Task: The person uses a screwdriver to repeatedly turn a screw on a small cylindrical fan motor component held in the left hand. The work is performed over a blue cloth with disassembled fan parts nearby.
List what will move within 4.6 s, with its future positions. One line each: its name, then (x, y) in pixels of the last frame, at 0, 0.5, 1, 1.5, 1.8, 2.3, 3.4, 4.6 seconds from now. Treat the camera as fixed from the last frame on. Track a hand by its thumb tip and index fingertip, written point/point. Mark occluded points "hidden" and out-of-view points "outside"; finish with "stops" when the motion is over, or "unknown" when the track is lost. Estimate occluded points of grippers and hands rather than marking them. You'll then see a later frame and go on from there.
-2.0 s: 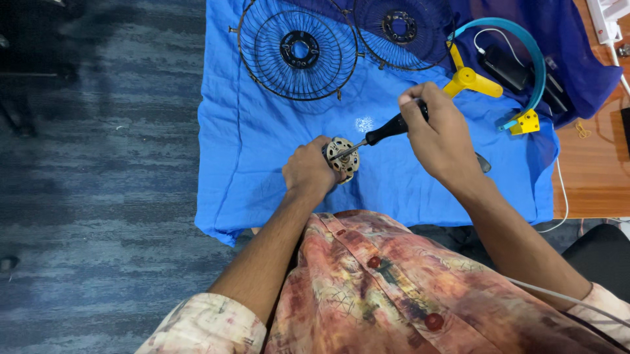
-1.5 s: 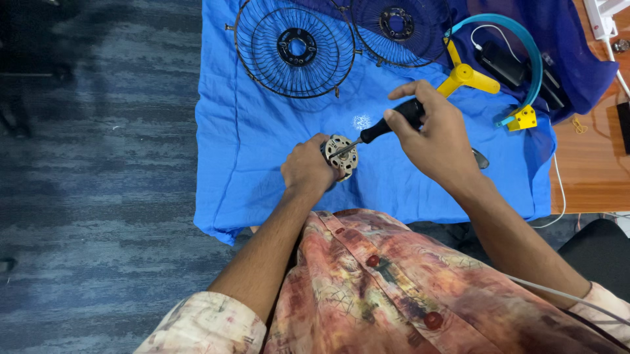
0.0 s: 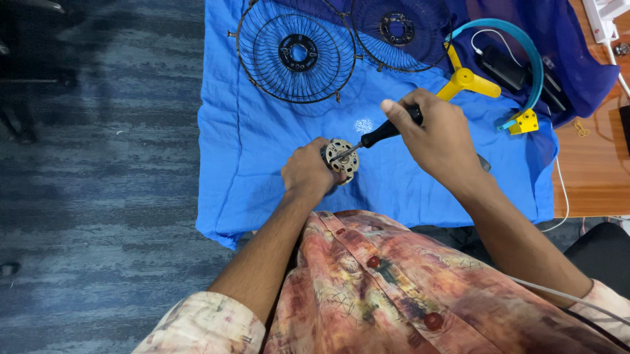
left hand: (346, 177)/(328, 145) (344, 178)/(329, 146) (346, 178)/(330, 146) (345, 179)/(328, 146) (346, 177)/(327, 145) (346, 172)/(323, 143) (333, 170)/(321, 128) (348, 183)/(331, 140)
right hand: (388, 107)/(403, 110) (388, 109)/(393, 98) (394, 116)/(408, 113) (385, 104)/(395, 90) (392, 110)/(406, 98) (385, 115)/(390, 99) (381, 129)/(385, 120) (390, 123)/(401, 107)

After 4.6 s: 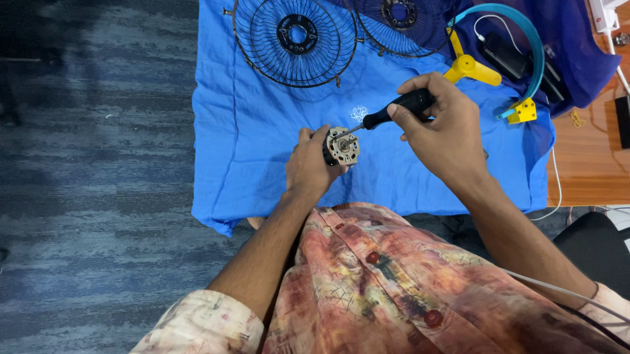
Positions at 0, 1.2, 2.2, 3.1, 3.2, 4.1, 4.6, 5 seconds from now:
left hand: (345, 172)/(328, 128) (346, 176)/(332, 138) (346, 181)/(324, 142) (347, 178)/(322, 137) stops
right hand: (391, 110)/(403, 94) (397, 93)/(414, 92) (399, 106)/(414, 104) (402, 88)/(411, 87) (402, 99)/(408, 98) (400, 90)/(413, 86) (397, 107)/(400, 89) (394, 104)/(402, 95)

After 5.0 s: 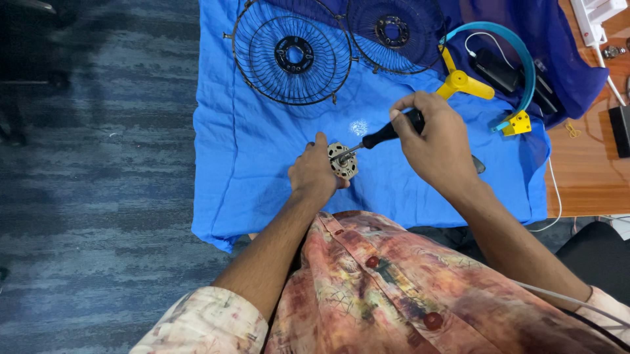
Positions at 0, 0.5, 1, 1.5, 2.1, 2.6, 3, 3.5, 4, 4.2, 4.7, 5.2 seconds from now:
right hand: (392, 115)/(400, 107) (395, 116)/(411, 107) (392, 116)/(398, 97) (399, 111)/(407, 114) (391, 119)/(396, 97) (395, 112)/(405, 108) (397, 117)/(411, 116) (398, 124)/(404, 104) (392, 119)/(398, 111) (394, 115)/(409, 108) (388, 116)/(392, 101) (386, 118)/(395, 115)

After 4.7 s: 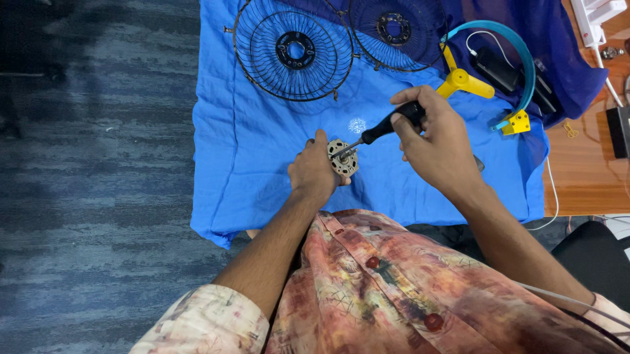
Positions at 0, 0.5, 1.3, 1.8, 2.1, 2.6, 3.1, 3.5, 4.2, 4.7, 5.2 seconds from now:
right hand: (390, 116)/(394, 102) (387, 118)/(397, 115) (394, 117)/(406, 105) (395, 111)/(405, 103) (398, 114)/(408, 102) (398, 113)/(398, 105) (397, 116)/(407, 111) (399, 114)/(408, 117) (396, 116)/(407, 119) (408, 113)/(403, 114) (399, 126)/(403, 109)

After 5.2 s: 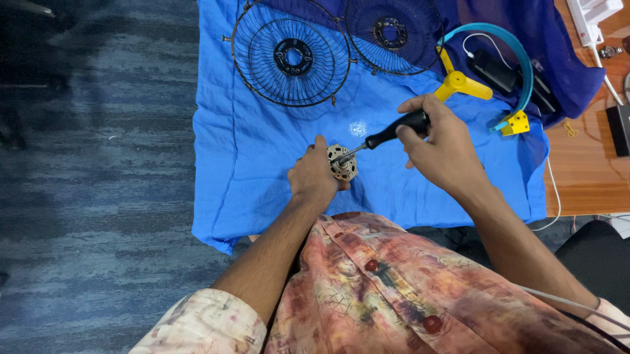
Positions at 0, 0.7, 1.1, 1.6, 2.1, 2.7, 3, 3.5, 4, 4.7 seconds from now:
left hand: (348, 190)/(322, 151) (348, 188)/(324, 147) (348, 187)/(323, 147) (346, 188)/(322, 148) (346, 187)/(323, 147) (349, 185)/(324, 148) (348, 176)/(332, 136) (345, 184)/(335, 143) (350, 177)/(336, 147) (351, 175)/(334, 149)
right hand: (396, 127)/(400, 110) (394, 120)/(407, 114) (390, 122)/(405, 120) (388, 130)/(399, 113) (396, 127)/(402, 113) (392, 128)/(403, 105) (394, 123)/(406, 110) (398, 112)/(410, 105) (393, 119)/(406, 110) (396, 119)/(409, 115)

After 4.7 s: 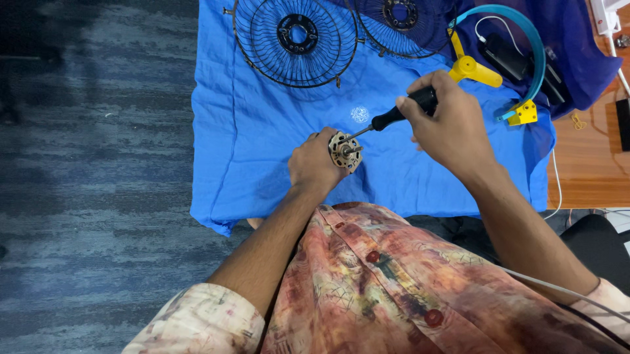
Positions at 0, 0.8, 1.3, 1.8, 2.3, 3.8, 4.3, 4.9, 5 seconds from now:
black-handled screwdriver: (388, 118) (388, 114) (387, 116) (381, 109) (374, 104) stops
small cylindrical metal fan motor: (345, 151) (345, 152) (345, 148) (346, 147) (345, 145) (343, 148) (338, 140) (340, 146) (340, 145)
left hand: (354, 165)/(337, 137) (349, 169)/(335, 137) (353, 162)/(333, 136) (358, 155)/(337, 139) (342, 162)/(329, 120) (339, 165)/(332, 123) (336, 150)/(324, 120) (344, 159)/(330, 130) (344, 160)/(330, 130)
right hand: (404, 107)/(417, 103) (399, 96)/(411, 92) (418, 73)/(409, 86) (409, 73)/(404, 75) (396, 88)/(401, 66) (393, 76)/(393, 55) (385, 88)/(393, 72) (381, 77)/(398, 71) (383, 78)/(397, 70)

